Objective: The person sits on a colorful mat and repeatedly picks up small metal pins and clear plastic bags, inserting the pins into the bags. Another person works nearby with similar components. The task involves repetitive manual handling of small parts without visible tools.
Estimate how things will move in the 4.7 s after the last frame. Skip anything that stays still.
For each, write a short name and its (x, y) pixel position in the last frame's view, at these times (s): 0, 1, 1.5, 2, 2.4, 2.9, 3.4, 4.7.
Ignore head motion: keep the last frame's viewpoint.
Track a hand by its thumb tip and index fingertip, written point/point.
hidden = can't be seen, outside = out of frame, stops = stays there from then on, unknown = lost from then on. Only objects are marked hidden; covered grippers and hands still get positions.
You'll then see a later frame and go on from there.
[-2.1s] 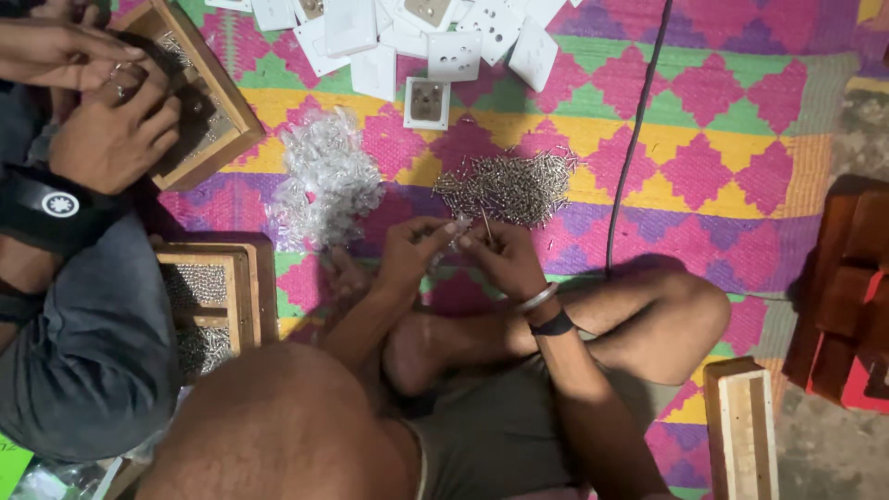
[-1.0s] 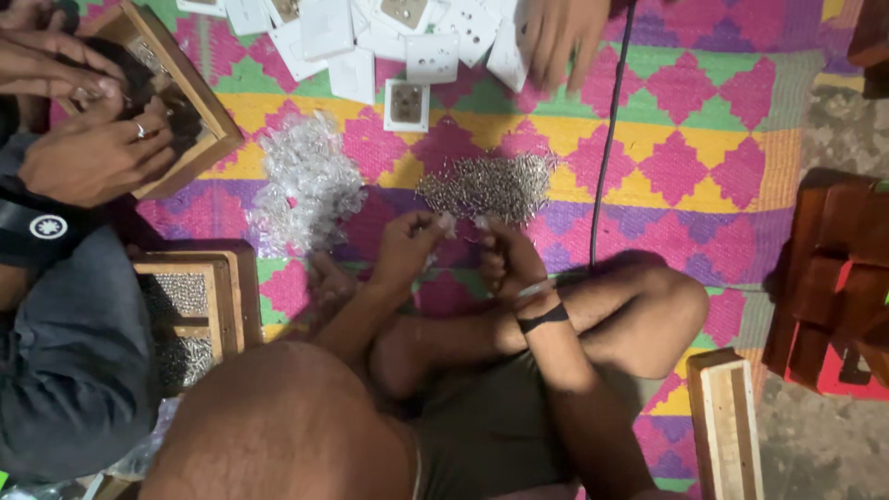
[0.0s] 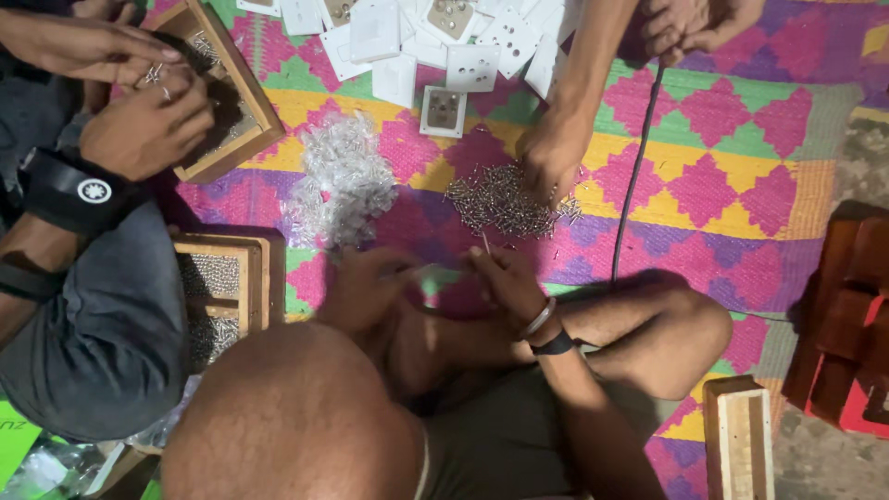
pile of small metal screws: (506, 200) (515, 185) (521, 187) (521, 187) (521, 187) (526, 189) (521, 187) (516, 195)
thin metal pin: (485, 243) hidden hidden hidden hidden (625, 176) hidden hidden
left hand: (315, 178)/(320, 156) (386, 232)/(404, 240) (382, 227)/(402, 237) (379, 225)/(401, 236) (375, 235)/(394, 245) (377, 231)/(398, 243) (380, 230)/(401, 243) (394, 230)/(411, 243)
right hand: (476, 249)/(471, 271) (536, 202)/(540, 189) (584, 187)/(608, 146) (576, 190)/(603, 150) (607, 190)/(635, 147) (604, 153)/(611, 146) (587, 150)/(592, 143) (600, 172)/(600, 154)

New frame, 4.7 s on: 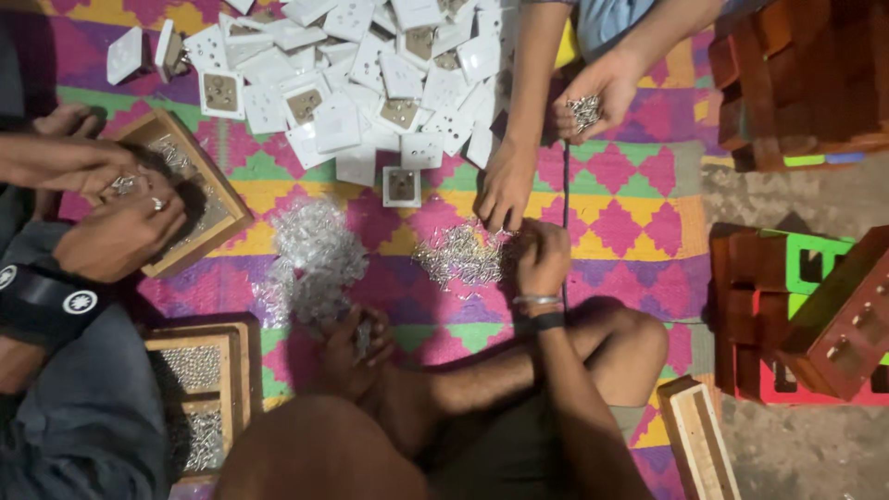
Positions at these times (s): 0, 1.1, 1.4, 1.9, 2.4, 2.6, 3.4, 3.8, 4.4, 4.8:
pile of small metal screws: (463, 256) (488, 238) (490, 236) (500, 232) (502, 231) (492, 243) (492, 241) (492, 241) (485, 244) (477, 249)
thin metal pin: hidden (403, 265) (411, 262) (428, 262) (447, 262) (434, 302) (513, 283) (545, 275) hidden hidden
black cable: (565, 201) (565, 201) (565, 201) (565, 201) (565, 201) (565, 201) (565, 201) (565, 201) (550, 169) (556, 190)
right hand: (528, 229)/(525, 214) (414, 261)/(408, 234) (419, 259)/(418, 239) (447, 257)/(438, 221) (456, 261)/(446, 228) (444, 283)/(424, 258) (535, 246)/(532, 239) (535, 271)/(531, 262) (518, 185)/(512, 179) (484, 198)/(476, 179)

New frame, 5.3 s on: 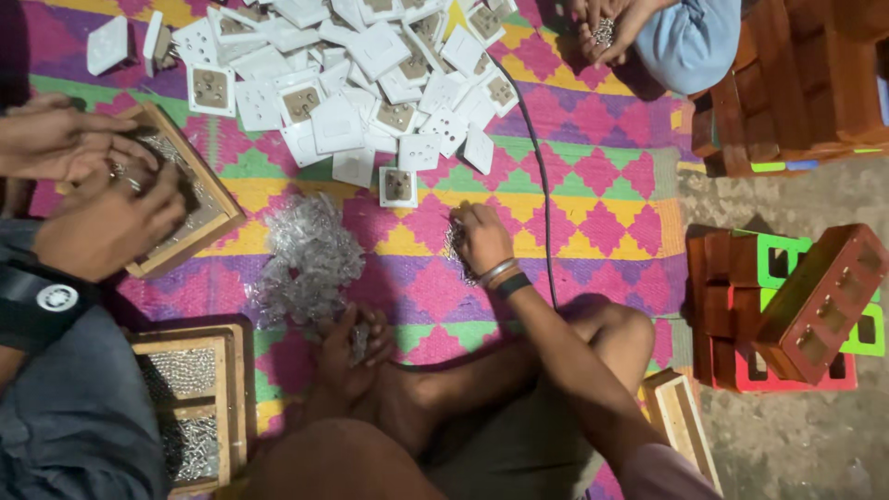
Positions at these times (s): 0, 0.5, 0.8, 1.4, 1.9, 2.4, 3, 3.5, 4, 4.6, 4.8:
handful of clear plastic bags: (360, 340) (305, 360) (273, 372) (213, 394) (236, 378) hidden hidden hidden hidden hidden hidden
left hand: (352, 300)/(371, 317) (347, 298)/(369, 296) (270, 344)/(270, 317) (185, 357)/(182, 360) (221, 335)/(230, 320) (406, 275)/(424, 278) (407, 283)/(414, 289) (422, 293)/(425, 288) (418, 295)/(420, 297) stops
right hand: (455, 219)/(443, 199) (457, 254)/(442, 232) (460, 287)/(445, 262) (460, 283)/(441, 266) (459, 287)/(435, 268) (417, 304)/(420, 294) (413, 306)/(419, 301) (436, 301)/(432, 295) (433, 304)/(439, 294) (435, 314)/(438, 309) (437, 315)/(436, 310)

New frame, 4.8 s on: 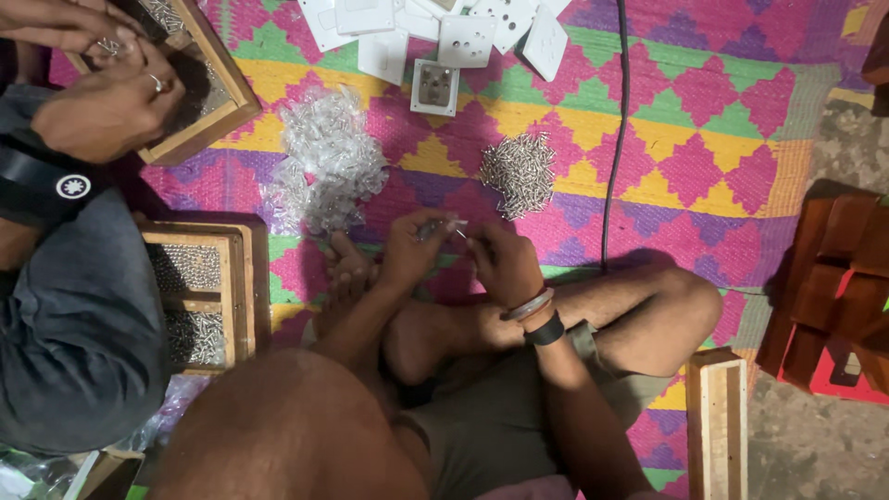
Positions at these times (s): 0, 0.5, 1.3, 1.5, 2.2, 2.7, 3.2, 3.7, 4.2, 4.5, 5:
thin metal pin: (463, 235) (463, 205) (508, 205) (516, 209) (534, 203) (526, 202) (523, 202) (530, 204) hidden hidden hidden
small clear plastic bag: (453, 226) (458, 215) (484, 202) (488, 201) (505, 194) (499, 193) (497, 197) hidden hidden hidden hidden
small clear plastic bag: hidden hidden hidden hidden hidden hidden hidden hidden hidden (442, 232) (471, 218)
left hand: (454, 221)/(457, 216) (452, 219)/(449, 212) (482, 198)/(484, 207) (486, 187)/(484, 193) (504, 175)/(500, 181) (494, 187)/(485, 190) (493, 187)/(495, 188) (259, 192)/(254, 164) (315, 216)/(332, 212) (430, 195)/(464, 194) (445, 212)/(467, 207)
right hand: (472, 242)/(472, 237) (465, 230)/(476, 215) (489, 215)/(491, 223) (495, 213)/(495, 216) (517, 201)/(506, 214) (511, 198)/(501, 215) (507, 201)/(499, 214) (512, 203)/(504, 217) (488, 207)/(488, 211) (482, 226)/(487, 216) (480, 216)/(480, 221)

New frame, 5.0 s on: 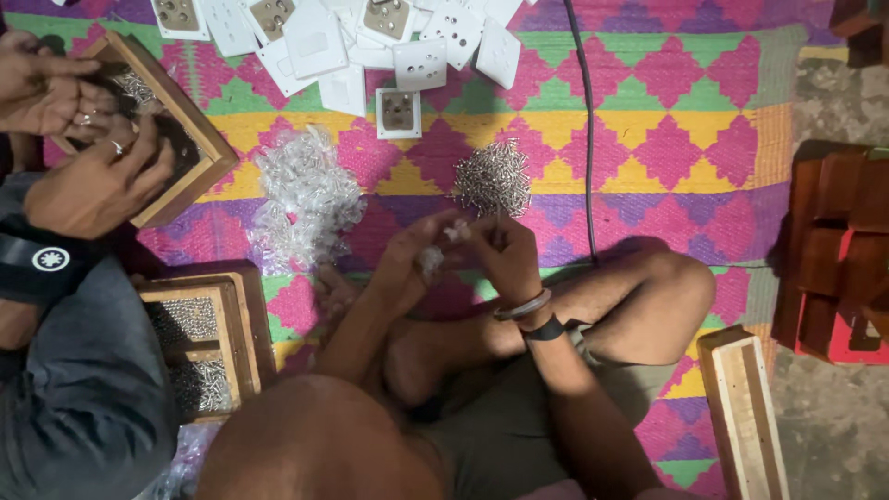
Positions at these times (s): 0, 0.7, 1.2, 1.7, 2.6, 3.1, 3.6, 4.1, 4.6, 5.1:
thin metal pin: hidden (496, 223) (490, 225) (488, 231) (468, 230) (481, 219) (492, 215) (503, 211) (478, 218) (476, 215)
small clear plastic bag: (457, 232) (455, 236) (446, 241) (447, 233) (455, 229) (461, 227) (459, 188) (474, 214) hidden hidden
left hand: (431, 229)/(453, 221) (455, 235)/(457, 235) (443, 233)/(447, 232) (439, 234)/(446, 232) (449, 235)/(448, 230) (451, 228)/(453, 230) (457, 184)/(454, 188) (463, 219)/(465, 210) (347, 303)/(358, 294) (351, 255)/(374, 245)
right hand: (464, 229)/(465, 233) (469, 231)/(468, 234) (460, 237)/(458, 235) (463, 234)/(458, 235) (477, 238)/(476, 230) (458, 237)/(468, 244) (506, 209)/(498, 215) (477, 218)/(475, 217) (465, 232)/(454, 234) (452, 237)/(454, 234)

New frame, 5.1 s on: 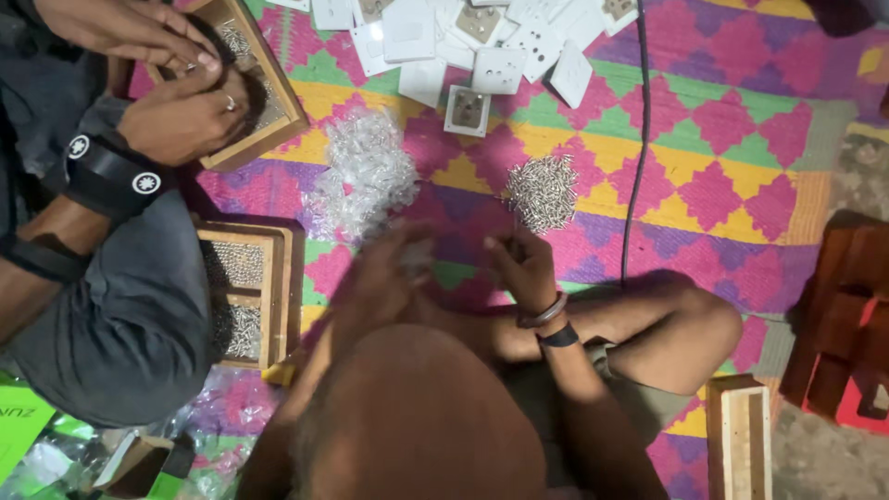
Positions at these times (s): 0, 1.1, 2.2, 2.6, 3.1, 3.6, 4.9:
thin metal pin: (515, 224) (529, 229) (526, 228) (522, 229) (508, 221) (483, 245) hidden
small clear plastic bag: (415, 258) (485, 232) (487, 233) (482, 237) (476, 234) (479, 237) (514, 208)
left hand: (389, 239)/(412, 234) (489, 238)/(486, 234) (479, 237)/(481, 228) (480, 233)/(480, 231) (479, 227)/(482, 226) (477, 235)/(479, 228) (515, 194)/(508, 192)
right hand: (488, 240)/(490, 237) (498, 232)/(496, 235) (497, 235)/(495, 233) (495, 237)/(495, 234) (506, 239)/(507, 226) (490, 254)/(493, 252) (537, 218)/(533, 235)

